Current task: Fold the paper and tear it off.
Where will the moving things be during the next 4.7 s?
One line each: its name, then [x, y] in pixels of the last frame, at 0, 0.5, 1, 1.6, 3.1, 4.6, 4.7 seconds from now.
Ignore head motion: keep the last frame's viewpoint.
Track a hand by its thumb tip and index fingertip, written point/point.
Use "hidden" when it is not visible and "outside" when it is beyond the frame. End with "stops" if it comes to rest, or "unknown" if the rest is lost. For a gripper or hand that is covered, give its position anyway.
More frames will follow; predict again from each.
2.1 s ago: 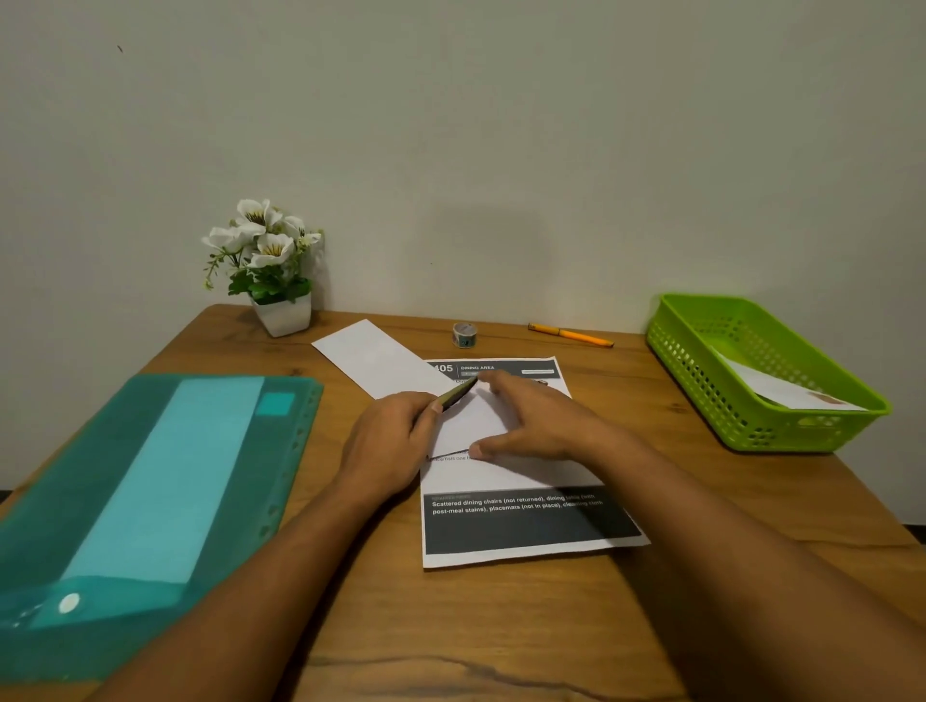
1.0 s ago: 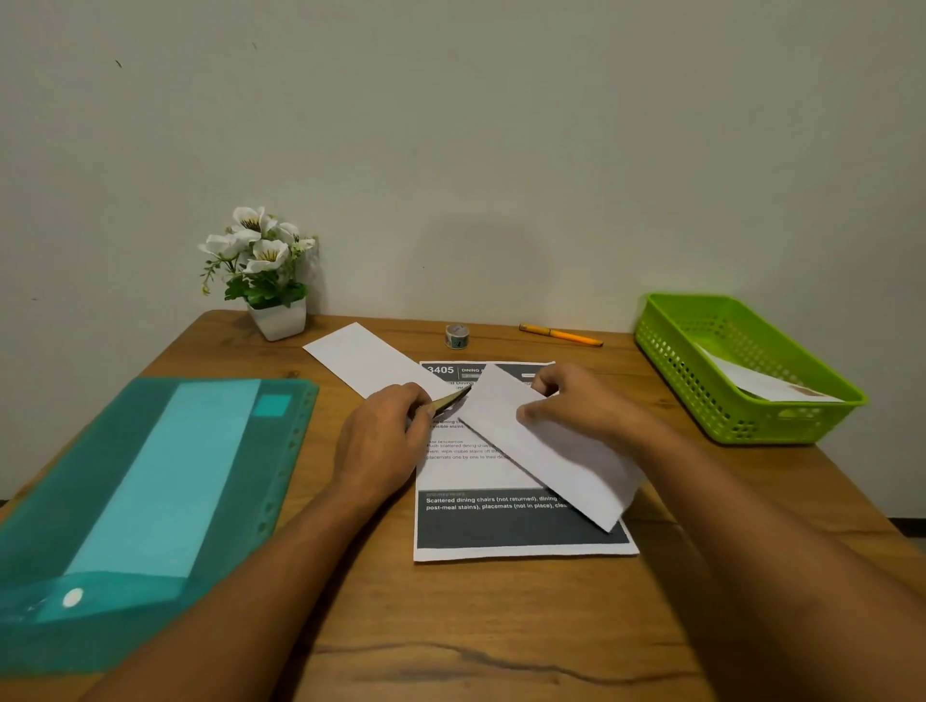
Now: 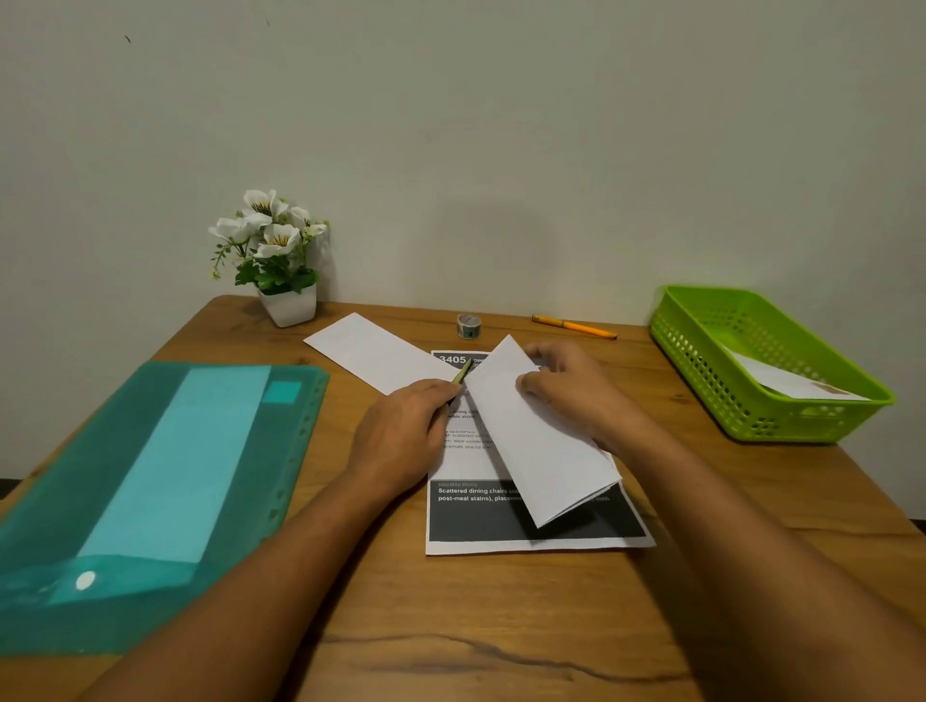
white envelope: [382, 358] [383, 357] [409, 353] [417, 357] [424, 356] [505, 307] [523, 321]
folded white paper: [538, 434] [527, 451] [516, 450] [502, 441] [484, 411] hidden hidden
left hand: [450, 401]/[460, 378] [443, 404]/[456, 378] [447, 411]/[467, 387] [453, 417]/[473, 392] [456, 421]/[473, 398] [497, 246]/[498, 215] [502, 233]/[510, 228]
right hand: [524, 380]/[506, 362] [506, 401]/[488, 390] [481, 408]/[480, 389] [497, 424]/[500, 385] [491, 426]/[502, 385] [538, 212]/[525, 216] [549, 189]/[530, 190]

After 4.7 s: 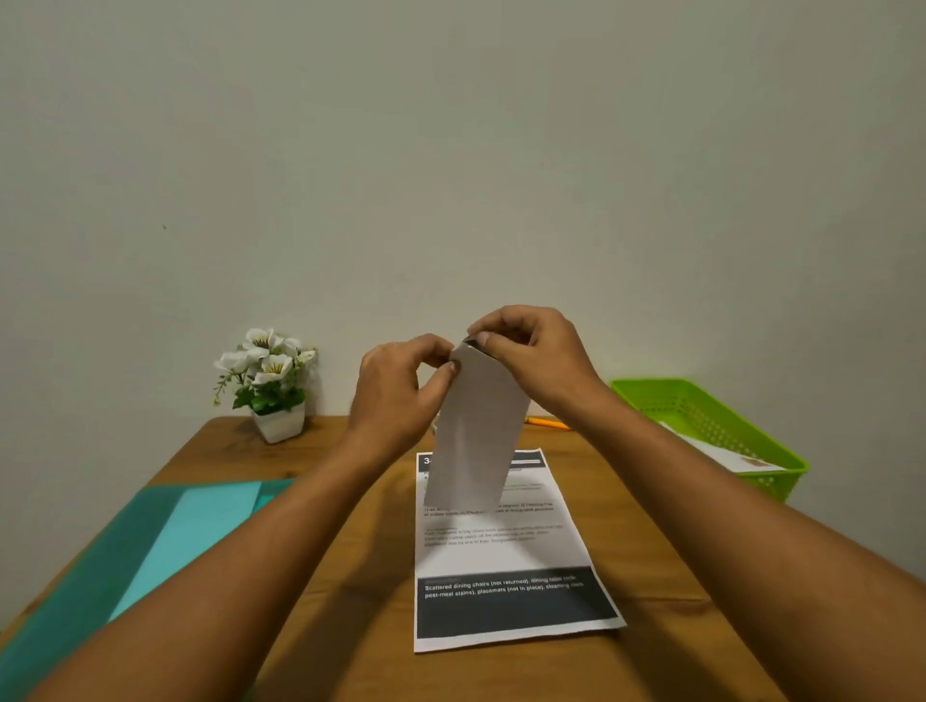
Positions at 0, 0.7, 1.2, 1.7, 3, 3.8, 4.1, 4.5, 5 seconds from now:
white envelope: [476, 427] [483, 429] [481, 435] [483, 443] [482, 438] [442, 534] [427, 547] [384, 546] [368, 505]
left hand: [454, 359]/[460, 355] [431, 364]/[424, 339] [445, 352]/[444, 320] [454, 356]/[456, 360] [437, 345]/[417, 367] [354, 525]/[326, 551] [356, 534]/[338, 539] [354, 540]/[365, 531] [338, 567]/[351, 549]
right hand: [485, 326]/[472, 327] [495, 369]/[494, 353] [504, 360]/[514, 317] [499, 357]/[497, 355] [494, 341]/[486, 333] [427, 488]/[419, 481] [398, 508]/[388, 496] [386, 521]/[364, 515] [374, 553]/[349, 543]

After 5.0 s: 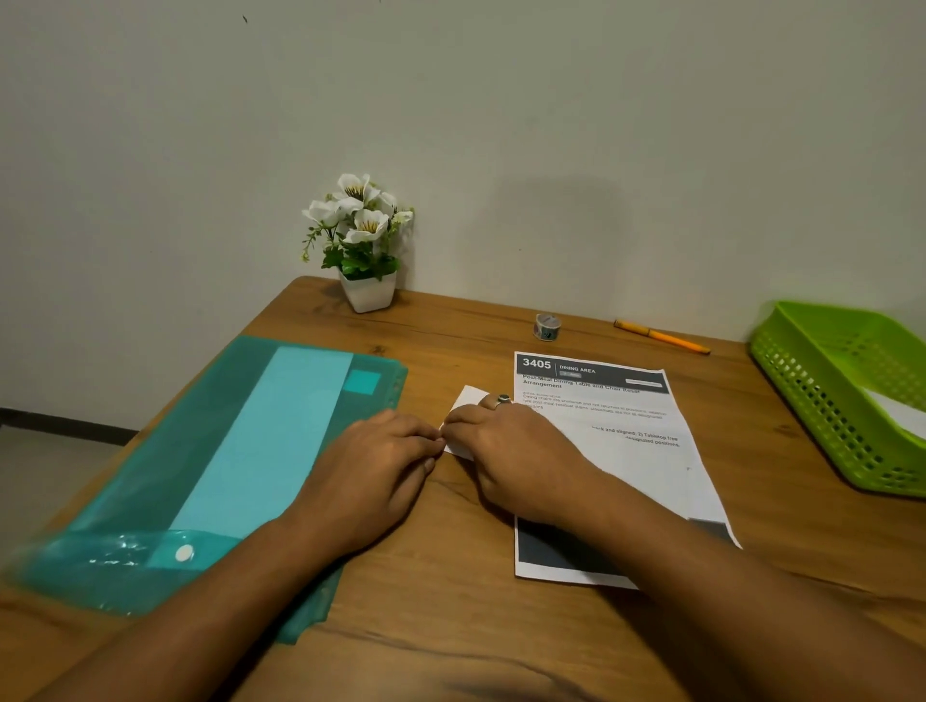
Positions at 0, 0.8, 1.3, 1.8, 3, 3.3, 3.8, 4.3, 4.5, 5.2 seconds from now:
white envelope: [467, 400] [479, 438] [484, 440] [471, 440] [471, 437] [615, 454] [530, 418] [528, 409] [518, 406] [542, 413]
left hand: [432, 459]/[445, 442] [433, 459]/[446, 445] [468, 425]/[474, 407] [440, 462]/[455, 437] [441, 465]/[453, 441] [441, 466]/[458, 437] [467, 452]/[466, 431] [516, 421]/[504, 377] [516, 422]/[506, 377] [535, 372]/[530, 345]
right hand: [469, 452]/[442, 434] [503, 422]/[476, 408] [497, 413]/[476, 399] [483, 427]/[466, 418] [490, 413]/[463, 397] [479, 441]/[472, 414] [561, 435]/[555, 407] [534, 423]/[536, 394] [516, 420]/[519, 382] [587, 410]/[604, 369]

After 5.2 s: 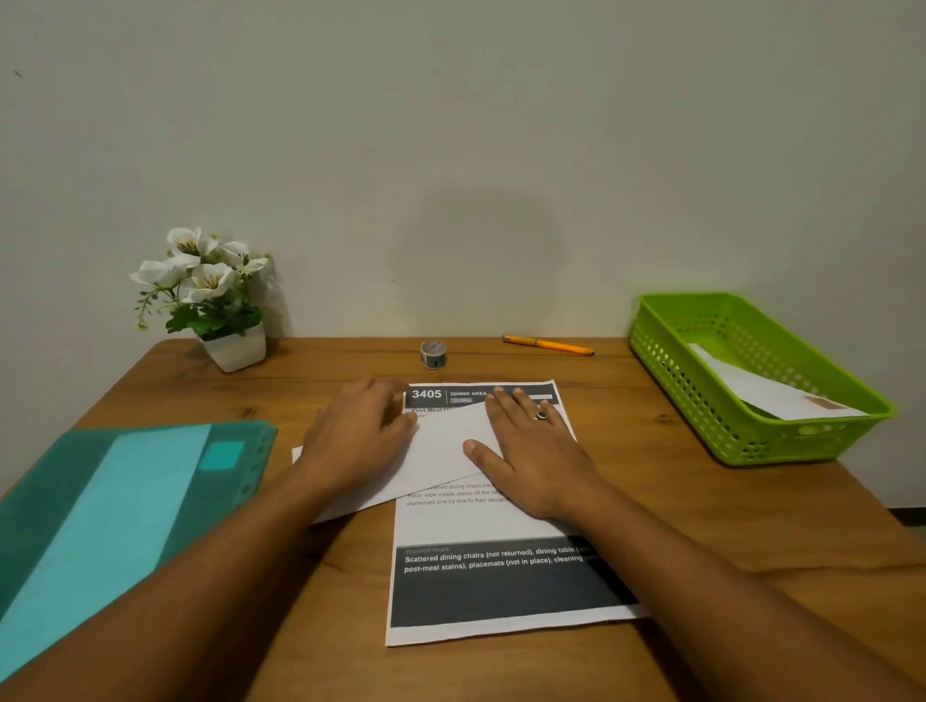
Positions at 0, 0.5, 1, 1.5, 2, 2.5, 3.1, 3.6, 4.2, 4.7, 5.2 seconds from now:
white envelope: [420, 453] [433, 450] [435, 468] [324, 468] stops
small roll of stamps: [433, 353] [444, 352] [431, 426] [437, 443] [441, 443] [439, 445] [440, 445] [439, 441] [423, 355] stops
left hand: [414, 409]/[409, 380] [439, 352]/[439, 352] [452, 426]/[427, 439] [447, 451]/[432, 452] [445, 450]/[434, 452] [445, 454]/[430, 456] [446, 454]/[433, 454] [445, 445]/[433, 448] [430, 353]/[427, 361] [468, 416]/[465, 429] [470, 430]/[468, 447]
right hand: [470, 439]/[489, 390] [472, 438]/[491, 390] [471, 437]/[489, 390] [464, 451]/[464, 437] [456, 453]/[456, 448] [461, 455]/[457, 450] [461, 455]/[459, 454] [483, 435]/[489, 446] [484, 427]/[490, 442] [488, 429]/[490, 442] [481, 442]/[470, 440]

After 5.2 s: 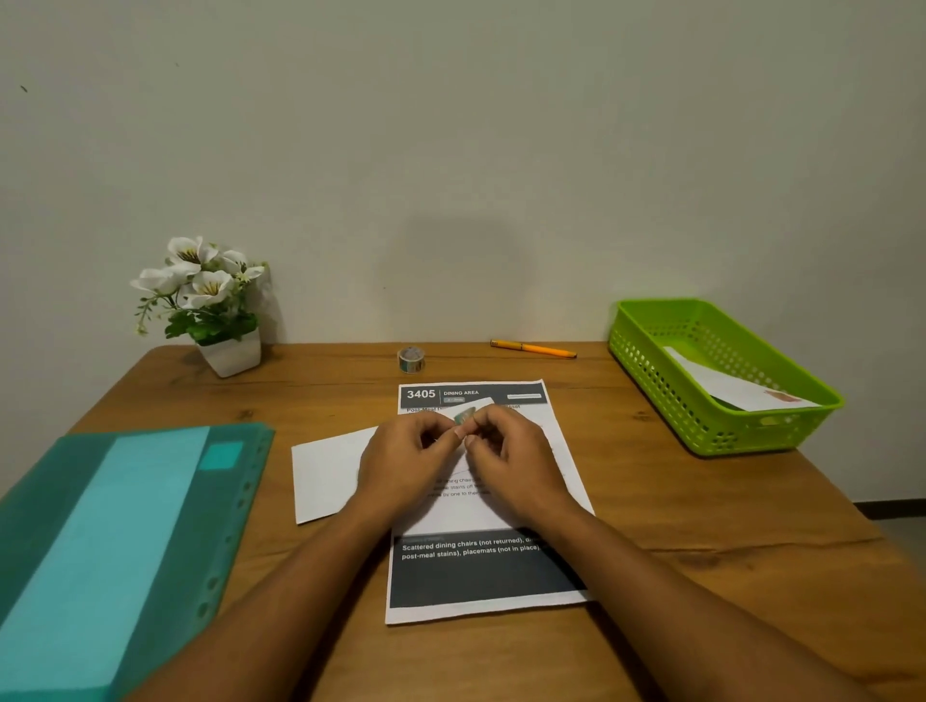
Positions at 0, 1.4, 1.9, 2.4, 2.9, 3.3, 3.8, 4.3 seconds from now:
left hand: [462, 425]/[460, 442] [460, 424]/[457, 407] [457, 420]/[467, 404] [455, 419]/[467, 405] [456, 417]/[465, 404] [456, 420]/[457, 403] [457, 421]/[456, 387] [457, 421]/[458, 387]
right hand: [473, 437]/[463, 435] [491, 404]/[497, 424] [487, 400]/[493, 422] [487, 401]/[496, 423] [492, 400]/[507, 409] [485, 418]/[477, 410] [488, 430]/[471, 421] [485, 433]/[471, 422]

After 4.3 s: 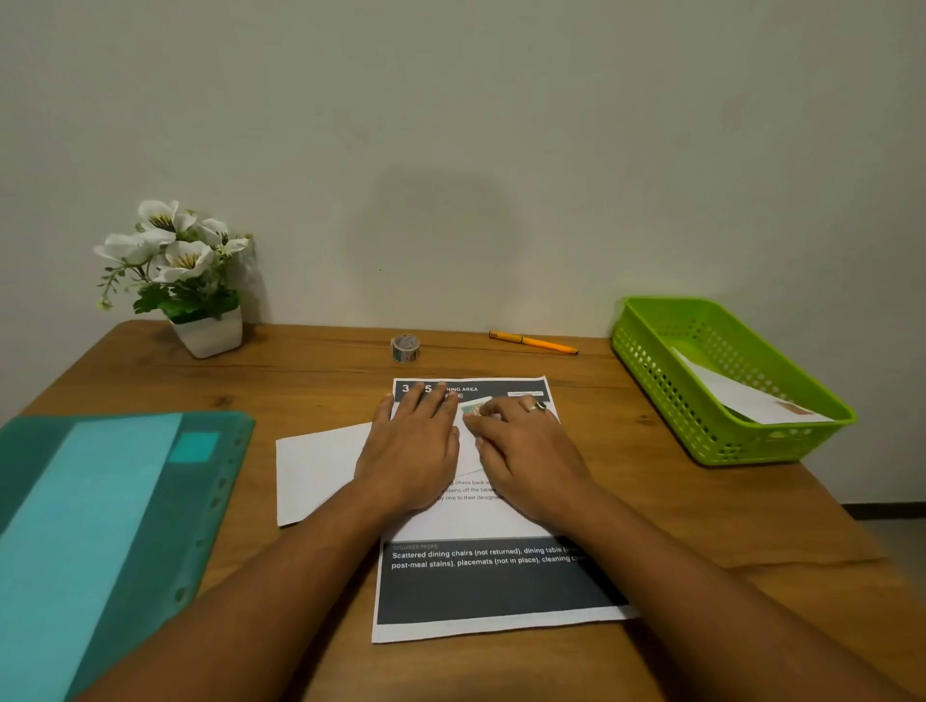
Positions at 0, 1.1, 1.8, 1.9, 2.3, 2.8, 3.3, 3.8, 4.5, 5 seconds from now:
white envelope: [343, 462] [346, 462] [345, 461] [345, 461] [345, 461] [345, 462] [344, 462] [343, 460] [395, 456] [423, 450]
green postage stamp: [472, 411] [480, 415] [477, 414] [476, 413] [474, 416] [484, 411] [475, 416] [479, 412] [476, 412] [507, 405]
left hand: [454, 419]/[456, 382] [463, 425]/[466, 386] [461, 426]/[455, 385] [461, 425]/[455, 384] [462, 426]/[456, 385] [461, 425]/[456, 383] [462, 426]/[455, 384] [462, 426]/[457, 386] [348, 485]/[295, 439] [339, 443]/[321, 440]
right hand: [484, 434]/[469, 420] [495, 438]/[493, 416] [477, 432]/[468, 415] [484, 439]/[471, 424] [475, 430]/[484, 398] [481, 432]/[471, 415] [479, 430]/[486, 405] [479, 436]/[477, 412] [459, 448]/[492, 413] [502, 425]/[530, 391]

